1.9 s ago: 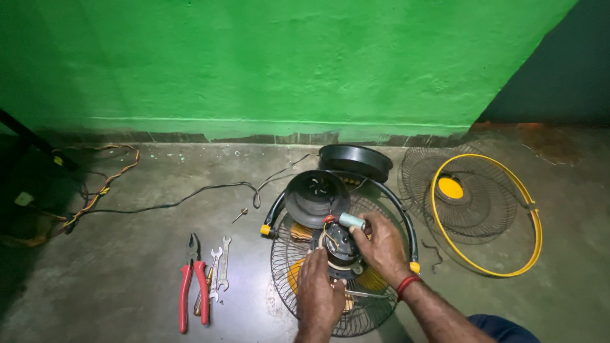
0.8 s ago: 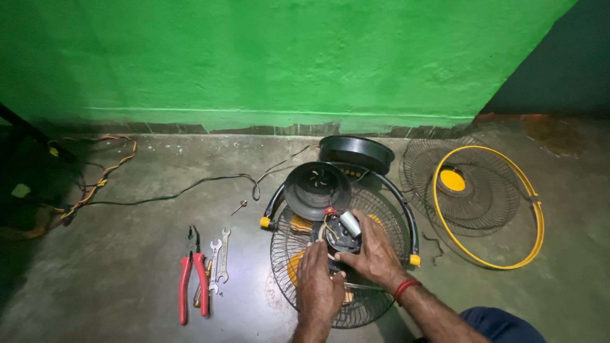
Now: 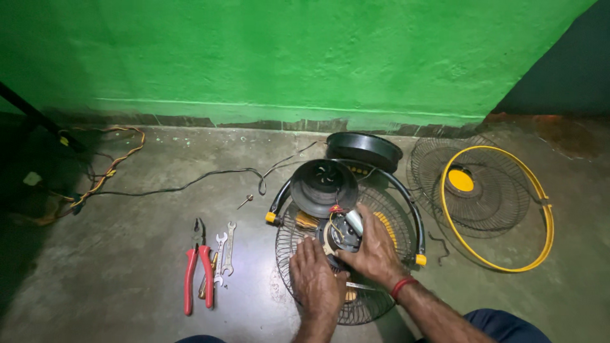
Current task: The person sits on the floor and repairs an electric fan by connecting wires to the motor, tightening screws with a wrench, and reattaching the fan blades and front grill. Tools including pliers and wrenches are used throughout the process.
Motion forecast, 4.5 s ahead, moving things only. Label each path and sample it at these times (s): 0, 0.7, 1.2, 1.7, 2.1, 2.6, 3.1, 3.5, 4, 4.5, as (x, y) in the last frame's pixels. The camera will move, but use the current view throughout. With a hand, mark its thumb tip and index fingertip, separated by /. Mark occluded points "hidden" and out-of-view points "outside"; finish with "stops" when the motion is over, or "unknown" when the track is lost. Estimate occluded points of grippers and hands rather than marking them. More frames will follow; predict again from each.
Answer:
long silver ring wrench: (362, 287) (362, 287) (342, 281) (301, 263) (243, 244) (235, 242) (234, 265) stops
left hand: (347, 275)/(313, 235) (319, 254)/(282, 241) (298, 262)/(279, 263) (303, 251)/(303, 249) (245, 243)/(245, 239) (235, 246)/(226, 245) (283, 242)/(276, 249) (277, 228)/(261, 225) (271, 216)/(265, 209) (269, 218)/(265, 211)
right hand: (339, 253)/(363, 200) (365, 259)/(375, 240) (369, 277)/(365, 265) (316, 268)/(317, 263) (321, 276)/(321, 270) (345, 279)/(345, 277) (386, 269)/(394, 259) (413, 251)/(433, 245) (416, 250)/(417, 247) (419, 254)/(419, 246)

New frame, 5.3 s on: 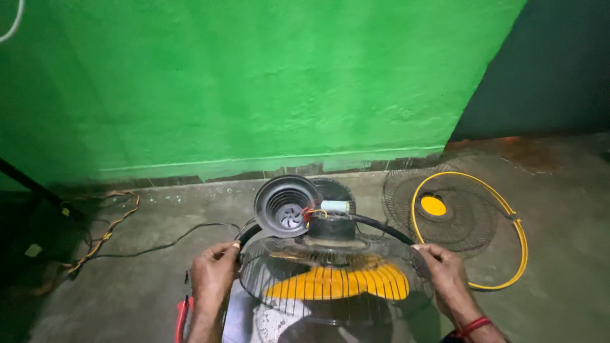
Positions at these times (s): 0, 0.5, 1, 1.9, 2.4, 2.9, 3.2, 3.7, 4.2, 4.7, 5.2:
black table fan with yellow blades: (331, 255) (335, 236) (329, 224) (325, 217) (322, 221) (318, 222) (330, 220) (327, 220) (324, 221) (324, 215) (315, 201)
left hand: (235, 244)/(236, 243) (236, 218)/(237, 223) (239, 204)/(238, 210) (265, 258)/(254, 258) (268, 260)/(267, 265) (270, 262)/(270, 267) (279, 270)/(276, 270) (283, 275)/(283, 276) (280, 267)/(281, 270) (280, 255)/(282, 261) (271, 241)/(271, 247)
right hand: (420, 250)/(412, 249) (427, 225)/(420, 232) (421, 211)/(418, 218) (415, 203)/(408, 207) (416, 196)/(414, 198) (408, 200)/(412, 193) (424, 211)/(423, 206) (415, 230)/(420, 223) (405, 244)/(404, 243) (398, 239)/(396, 233) (388, 236)/(390, 236)

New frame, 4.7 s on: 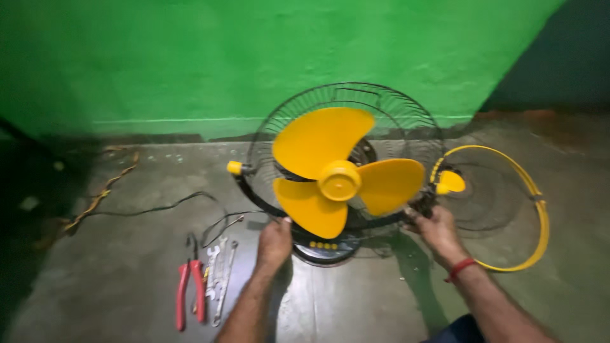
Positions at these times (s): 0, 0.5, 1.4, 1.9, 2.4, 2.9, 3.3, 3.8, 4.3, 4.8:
black table fan with yellow blades: (339, 182) (332, 166) (324, 168) (324, 168) (324, 168) (324, 168) (324, 168) (324, 168) (324, 168) (327, 160)
small screwdriver with amber handle: (200, 292) (200, 292) (200, 292) (200, 292) (202, 289) (205, 286) (206, 284) (281, 278) (346, 243) (390, 226)
left hand: (286, 218)/(288, 224) (278, 204)/(277, 209) (254, 224)/(252, 233) (199, 263)/(198, 259) (208, 262)/(211, 258) (213, 258)/(216, 254) (213, 261)/(215, 258) (279, 245)/(281, 248) (295, 228)/(282, 204) (323, 236)/(289, 192)
right hand: (412, 211)/(410, 205) (402, 207)/(404, 207) (330, 277)/(327, 274) (272, 286)/(271, 281) (263, 296)/(262, 294) (284, 298)/(283, 294) (282, 301)/(283, 297) (280, 263)/(274, 264) (345, 246)/(336, 242) (383, 233)/(376, 226)

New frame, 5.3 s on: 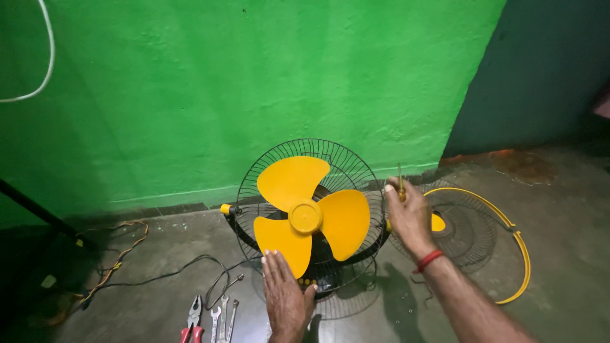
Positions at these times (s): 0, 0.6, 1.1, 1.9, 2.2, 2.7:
small screwdriver with amber handle: (401, 188) (398, 233) (379, 222) (372, 245) (371, 255) (373, 265)
left hand: (314, 287)/(273, 250) (309, 286)/(272, 244) (314, 280)/(278, 243) (319, 206)/(290, 222) (314, 210)/(297, 218) (313, 220)/(295, 221)
right hand: (390, 191)/(392, 182) (387, 232)/(392, 218) (367, 223)/(375, 206) (358, 246)/(353, 228) (357, 256)/(349, 237) (360, 265)/(350, 246)

